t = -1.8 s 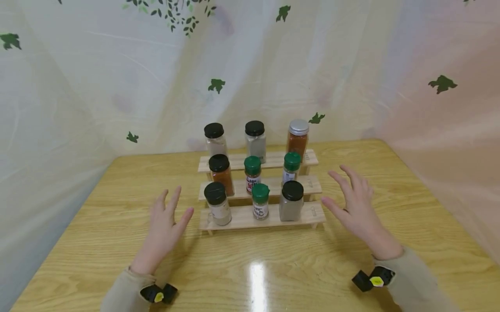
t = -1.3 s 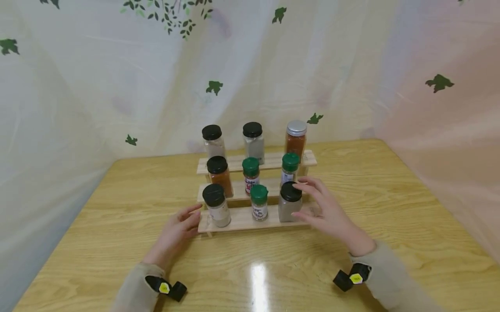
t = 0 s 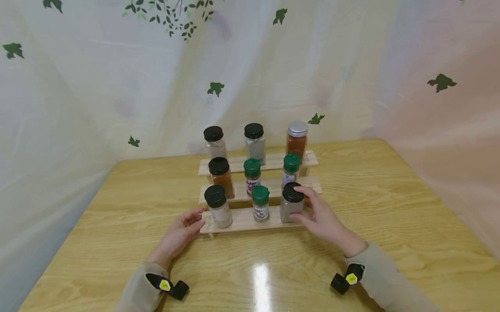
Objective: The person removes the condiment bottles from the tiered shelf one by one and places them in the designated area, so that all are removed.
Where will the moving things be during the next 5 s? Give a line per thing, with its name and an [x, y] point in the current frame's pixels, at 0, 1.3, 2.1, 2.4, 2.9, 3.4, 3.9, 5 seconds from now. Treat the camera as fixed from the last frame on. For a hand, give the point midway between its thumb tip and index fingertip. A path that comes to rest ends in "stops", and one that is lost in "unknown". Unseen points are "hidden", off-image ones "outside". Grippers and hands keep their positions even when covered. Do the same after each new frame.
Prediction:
square black-capped jar of gray-brown spice: [291, 204] [316, 191] [336, 175] [334, 176] [333, 174] [332, 172] stops
right hand: [293, 202] [320, 186] [340, 169] [339, 172] [337, 170] [337, 168] [335, 167] [343, 166]

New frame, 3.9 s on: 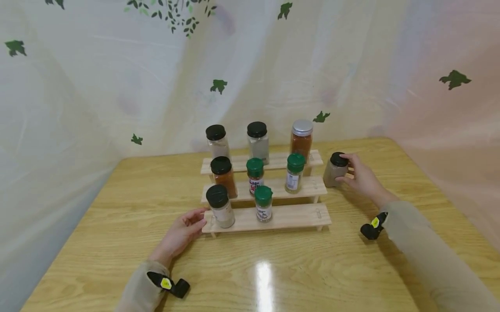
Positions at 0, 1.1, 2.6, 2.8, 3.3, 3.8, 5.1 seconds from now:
right hand: [340, 167] [349, 166] [286, 201] [275, 202] [266, 206] [263, 206] [264, 202]

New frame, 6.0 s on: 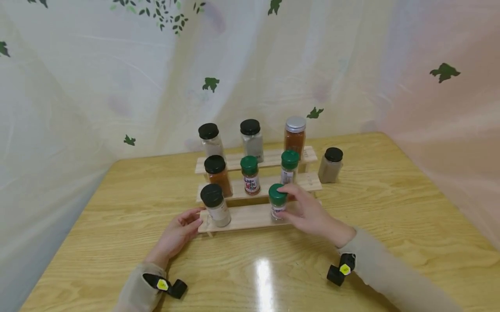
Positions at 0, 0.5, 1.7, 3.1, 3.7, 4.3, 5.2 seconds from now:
small green-capped labeled spice bottle: [278, 203] [305, 202] [345, 196] [357, 176] [355, 166] stops
right hand: [278, 202] [304, 201] [349, 191] [362, 171] [360, 162] [358, 162] [357, 159]

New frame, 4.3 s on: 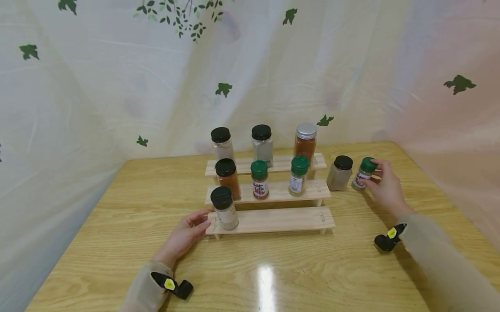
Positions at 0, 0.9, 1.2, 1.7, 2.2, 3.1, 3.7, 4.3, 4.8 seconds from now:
right hand: [368, 170] [367, 168] [368, 164] [365, 170] [349, 179] [305, 186] [260, 198] [235, 208] [229, 209]

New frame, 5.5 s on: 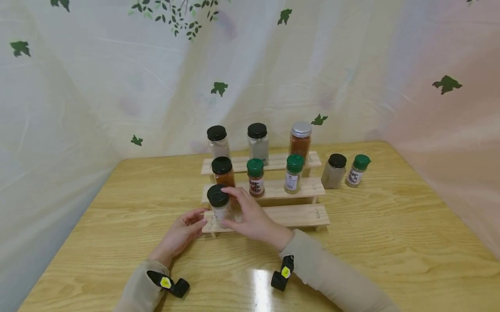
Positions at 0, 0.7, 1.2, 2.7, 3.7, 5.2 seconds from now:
round black-capped bottle of white seasoning: [220, 206] [220, 208] [220, 211] [245, 218] [320, 211] [382, 178]
right hand: [223, 206] [221, 206] [221, 210] [245, 216] [325, 209] [389, 171]

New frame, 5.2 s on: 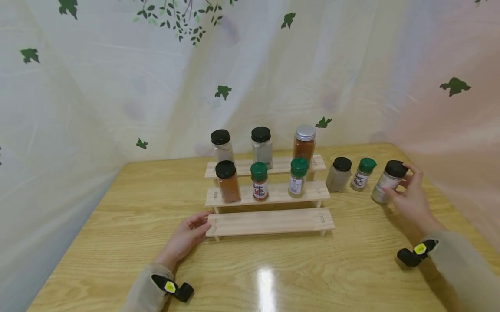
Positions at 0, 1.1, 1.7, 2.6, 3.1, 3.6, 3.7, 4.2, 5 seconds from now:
round black-capped bottle of white seasoning: [388, 182] [383, 169] stops
right hand: [396, 175] [390, 165] [391, 163] [395, 152] [360, 156] [332, 165] [326, 167] [308, 173] [300, 177]

